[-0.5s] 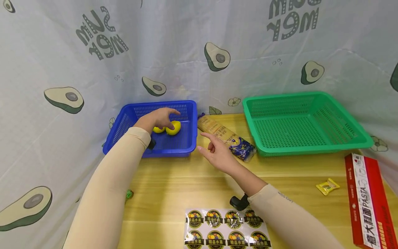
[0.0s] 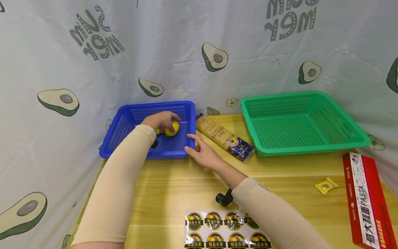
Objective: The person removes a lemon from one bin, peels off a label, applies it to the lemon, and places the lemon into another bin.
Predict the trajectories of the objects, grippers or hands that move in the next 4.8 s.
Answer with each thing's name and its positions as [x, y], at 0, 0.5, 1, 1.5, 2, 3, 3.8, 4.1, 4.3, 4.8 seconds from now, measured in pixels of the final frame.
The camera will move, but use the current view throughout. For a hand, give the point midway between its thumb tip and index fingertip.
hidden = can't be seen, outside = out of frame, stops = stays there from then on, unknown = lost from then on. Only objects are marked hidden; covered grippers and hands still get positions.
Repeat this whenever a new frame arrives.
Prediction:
yellow lemon: [172, 128] [173, 127] [170, 123] [158, 130] [173, 171] [224, 177] stops
round black and gold sticker: [251, 221] [251, 221] [251, 221] [251, 221] [251, 221] [251, 221] [251, 221] [251, 221] [241, 213] [237, 210]
white sticker sheet: [227, 231] [227, 231] [227, 231] [227, 231] [227, 231] [227, 231] [217, 220] stops
left hand: [184, 127] [184, 127] [181, 123] [172, 131] [187, 172] [238, 175] [234, 214] [236, 217] stops
right hand: [193, 141] [193, 142] [193, 142] [193, 142] [193, 142] [250, 203] [244, 211] [245, 210] [245, 208] [249, 200]

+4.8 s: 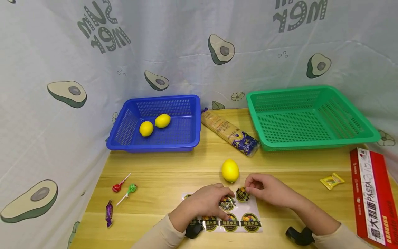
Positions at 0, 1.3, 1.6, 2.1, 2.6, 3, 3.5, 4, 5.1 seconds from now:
yellow lemon: [230, 171] [230, 171] [230, 171] [230, 171] [230, 171] [231, 172] [231, 168] [236, 163] [226, 169]
round black and gold sticker: [243, 194] [231, 165] [232, 162] [234, 163] [233, 165] [233, 165] [233, 164] [240, 164] [233, 174]
left hand: [240, 210] [232, 171] [232, 166] [232, 168] [232, 169] [232, 170] [233, 163] [238, 160] [239, 168]
right hand: [254, 194] [247, 171] [246, 167] [245, 169] [245, 170] [245, 170] [244, 161] [238, 158] [240, 158]

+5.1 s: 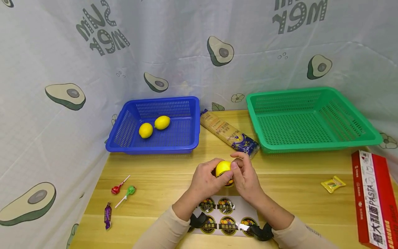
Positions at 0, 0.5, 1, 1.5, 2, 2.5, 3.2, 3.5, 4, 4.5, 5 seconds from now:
yellow lemon: [225, 172] [227, 173] [234, 173] [232, 164] [233, 166] [231, 166] [230, 167] [229, 166] [239, 147] [272, 129] [276, 133]
round black and gold sticker: [228, 181] [226, 177] [235, 174] [232, 164] [232, 167] [232, 166] [230, 167] [229, 166] [240, 147] [275, 128] [279, 132]
left hand: [239, 171] [232, 167] [238, 168] [236, 167] [238, 169] [242, 168] [239, 168] [238, 167] [249, 147] [282, 127] [286, 130]
right hand: [239, 160] [239, 159] [241, 154] [237, 160] [242, 158] [246, 156] [302, 152] [326, 145] stops

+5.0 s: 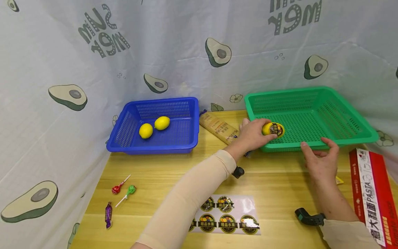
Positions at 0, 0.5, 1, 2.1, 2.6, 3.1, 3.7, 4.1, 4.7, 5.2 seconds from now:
yellow lemon: [146, 131] [146, 131] [146, 131] [146, 131] [146, 131] [145, 131] [146, 131] [147, 131] [145, 120] [156, 137]
left hand: [283, 128] [270, 140] [241, 159] [157, 122] [153, 123] [155, 126] [155, 130] [157, 130] [155, 119] [164, 137]
right hand: [322, 141] [321, 142] [257, 154] [195, 138] stops

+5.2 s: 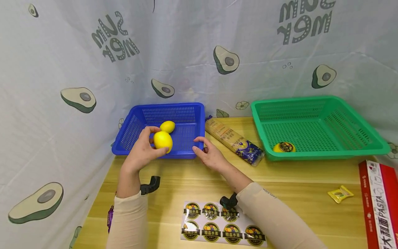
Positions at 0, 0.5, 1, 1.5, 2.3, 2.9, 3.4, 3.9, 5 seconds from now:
yellow lemon: [163, 142] [189, 180] [214, 182] [225, 180] stops
round black and gold sticker: [230, 213] [230, 213] [230, 213] [230, 213] [230, 213] [228, 208] [228, 206] [227, 193] [228, 168]
left hand: [170, 141] [199, 180] [226, 182] [236, 180] [229, 219] [229, 213] [229, 213] [230, 196] [230, 173]
right hand: [200, 145] [201, 144] [228, 153] [245, 190] [237, 212] [237, 208] [239, 203] [241, 194] [243, 173]

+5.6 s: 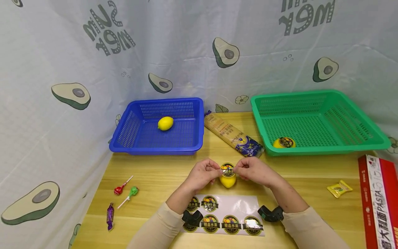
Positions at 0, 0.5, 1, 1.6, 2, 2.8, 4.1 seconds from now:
yellow lemon: [228, 178] [228, 178] [226, 168] [231, 168] [231, 169] [221, 175] [233, 176]
left hand: [229, 173] [228, 175] [231, 165] [235, 166] [234, 167] [234, 174] [239, 171]
right hand: [243, 174] [242, 175] [236, 164] [234, 161] [239, 156] [235, 166] [240, 159]

